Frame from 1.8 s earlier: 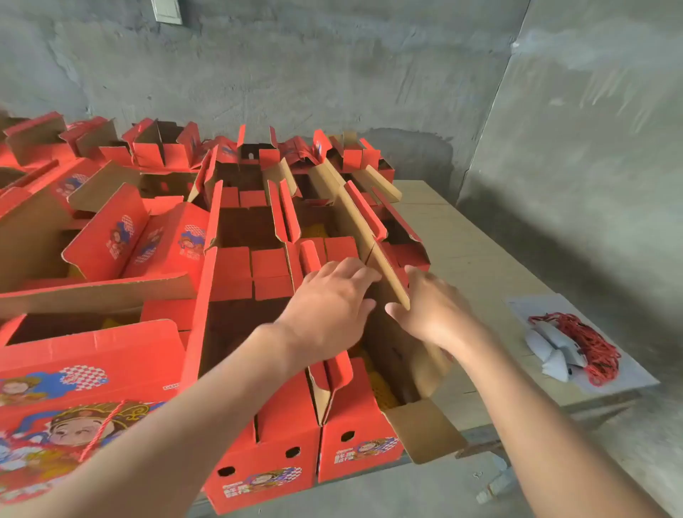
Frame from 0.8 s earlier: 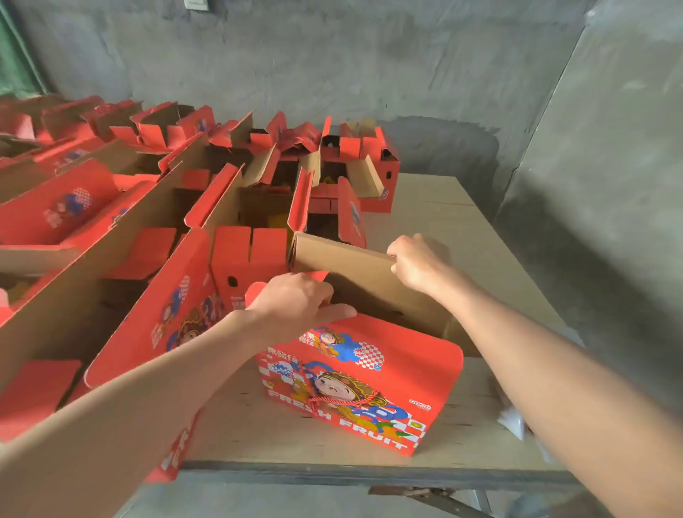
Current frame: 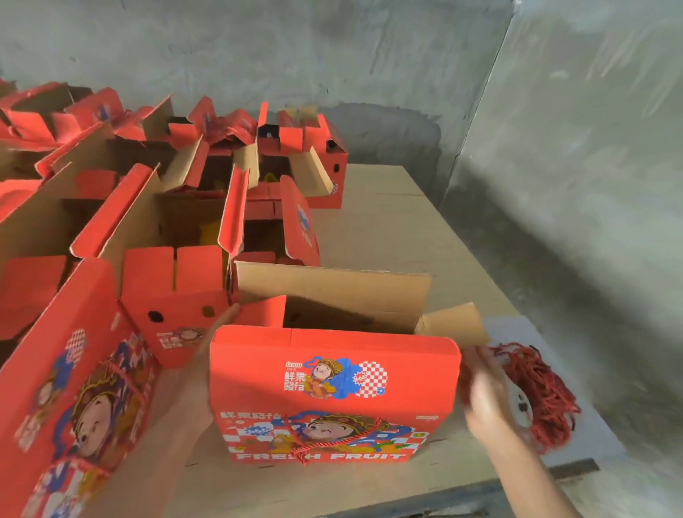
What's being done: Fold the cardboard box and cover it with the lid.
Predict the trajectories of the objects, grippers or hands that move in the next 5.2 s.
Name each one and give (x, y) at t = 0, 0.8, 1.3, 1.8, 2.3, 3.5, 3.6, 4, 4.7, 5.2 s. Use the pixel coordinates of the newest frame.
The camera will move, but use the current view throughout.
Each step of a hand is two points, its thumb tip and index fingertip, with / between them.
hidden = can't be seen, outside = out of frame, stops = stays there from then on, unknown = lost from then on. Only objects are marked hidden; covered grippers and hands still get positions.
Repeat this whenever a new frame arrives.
red cardboard fruit box: hidden hidden (378, 374) (365, 373) (364, 373) (363, 374) (365, 373) (362, 371) (363, 372) (367, 374)

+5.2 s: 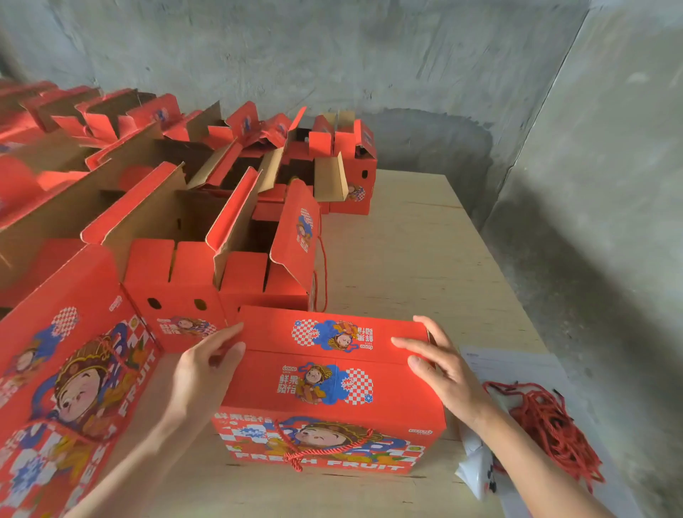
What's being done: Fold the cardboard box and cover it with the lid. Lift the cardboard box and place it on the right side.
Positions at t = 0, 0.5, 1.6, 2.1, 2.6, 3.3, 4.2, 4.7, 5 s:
red cardboard fruit box: (331, 390) (342, 403) (392, 363) (393, 369) (403, 335) (395, 316) (426, 247) (442, 197) (440, 177)
left hand: (239, 343)/(240, 321) (258, 382)/(250, 362) (343, 302)/(353, 313) (392, 224)/(389, 253) (380, 262)/(380, 263) (377, 307)/(364, 266) (418, 248)/(413, 234) (369, 195)/(370, 187) (362, 188)/(355, 185)
right hand: (408, 358)/(392, 341) (419, 345)/(433, 330) (433, 370)/(430, 373) (401, 249)/(390, 246) (412, 168)/(409, 166) (396, 217)/(396, 219) (416, 263)/(428, 229) (427, 199)/(429, 180) (429, 175)/(430, 160)

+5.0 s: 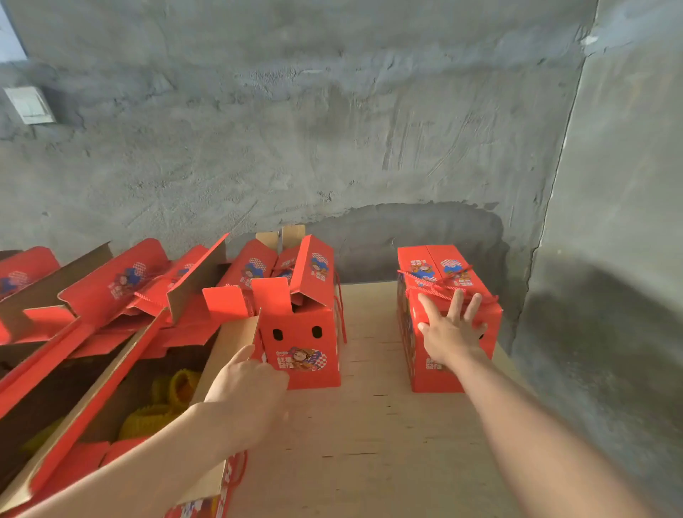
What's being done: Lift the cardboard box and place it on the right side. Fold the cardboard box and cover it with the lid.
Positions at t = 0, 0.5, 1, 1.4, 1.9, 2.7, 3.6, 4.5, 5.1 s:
red cardboard fruit box: (301, 315) (302, 314) (303, 313) (326, 377) outside outside hidden hidden hidden
left hand: (293, 396)/(284, 385) (262, 389)/(262, 364) (261, 363)/(254, 358) (218, 388)/(215, 393) outside/(241, 499) outside unknown
right hand: (425, 319)/(423, 291) (307, 364)/(301, 343) (295, 356)/(306, 342) (320, 446)/(336, 428) outside outside unknown

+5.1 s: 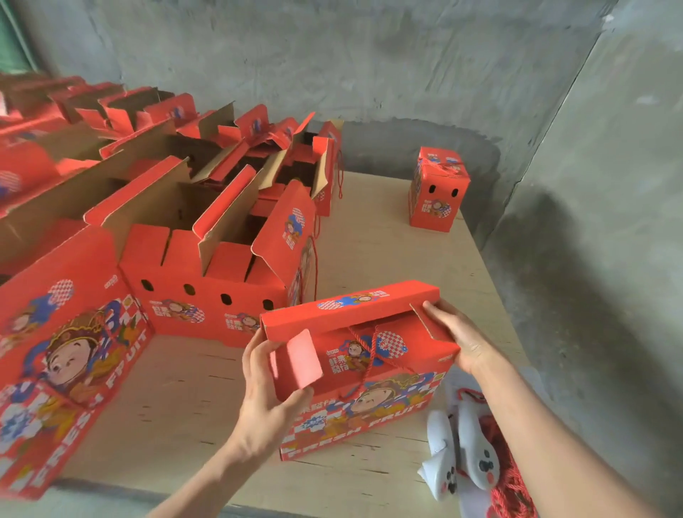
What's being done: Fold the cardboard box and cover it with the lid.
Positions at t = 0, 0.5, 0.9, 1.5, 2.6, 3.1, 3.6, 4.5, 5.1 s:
red cardboard fruit box: (357, 368) (296, 379) (289, 373) (288, 372) (297, 375) (289, 381) (279, 389) (289, 382) (296, 377)
left hand: (310, 396)/(289, 335) (224, 378)/(230, 307) (192, 354)/(213, 285) (198, 310)/(220, 294) unknown
right hand: (420, 304)/(412, 297) (371, 341)/(366, 334) (361, 330)/(354, 318) (358, 361)/(331, 312) (387, 302)/(366, 299) unknown

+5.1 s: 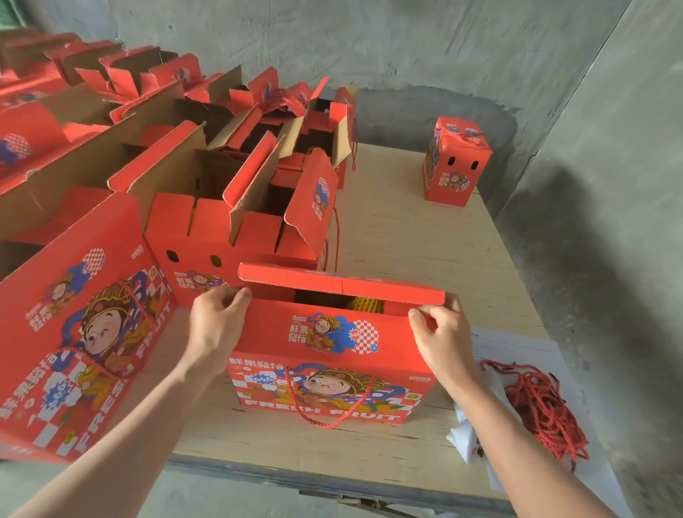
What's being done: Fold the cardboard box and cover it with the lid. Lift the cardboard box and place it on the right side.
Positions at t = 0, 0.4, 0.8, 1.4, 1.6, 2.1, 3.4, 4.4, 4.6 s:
red cardboard fruit box: (334, 347) (334, 347) (334, 346) (330, 344) (330, 343) (331, 344) (367, 333) (354, 348) (353, 343)
left hand: (245, 286)/(253, 299) (247, 298)/(244, 279) (277, 312)/(258, 279) (271, 293)/(277, 255) (269, 294)/(276, 257) (264, 287)/(266, 257) (271, 322)/(289, 343) (320, 230)/(317, 249) (325, 314)/(338, 303)
right hand: (414, 311)/(413, 319) (409, 315)/(419, 304) (396, 332)/(406, 295) (401, 312)/(392, 281) (400, 315)/(388, 284) (406, 308)/(392, 280) (442, 259)/(447, 247) (390, 218)/(370, 220) (392, 196)/(395, 202)

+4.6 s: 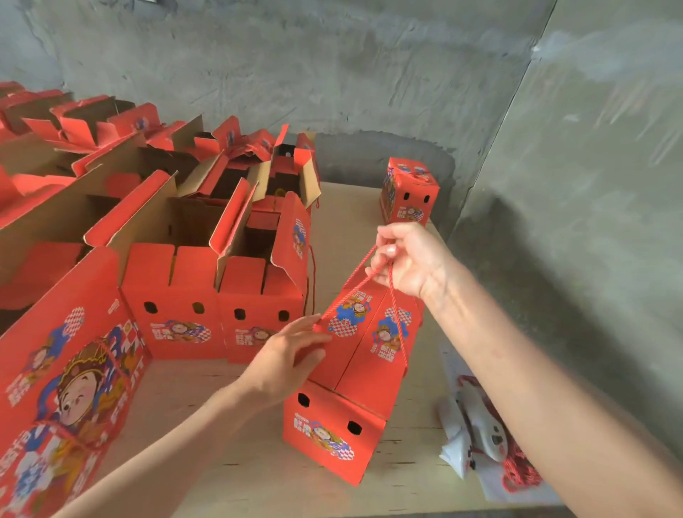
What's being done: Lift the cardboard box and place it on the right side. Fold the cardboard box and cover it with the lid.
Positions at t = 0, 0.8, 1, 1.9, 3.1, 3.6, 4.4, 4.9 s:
red cardboard fruit box: (352, 374) (352, 303) (355, 297) (366, 226) (372, 193) stops
red cardboard fruit box: (59, 368) (59, 368) (59, 368) (59, 368) (59, 368) (59, 368) outside (147, 412)
left hand: (320, 349)/(331, 336) (344, 327)/(351, 301) (345, 318)/(350, 300) (316, 236)/(318, 231) (310, 222)/(315, 224) (241, 211)/(245, 205) outside outside
right hand: (375, 235)/(380, 241) (367, 302)/(380, 268) (363, 321)/(357, 298) (360, 256)/(344, 216) (329, 264)/(324, 256) (307, 315)/(311, 319) outside/(9, 366) (195, 316)/(196, 316)

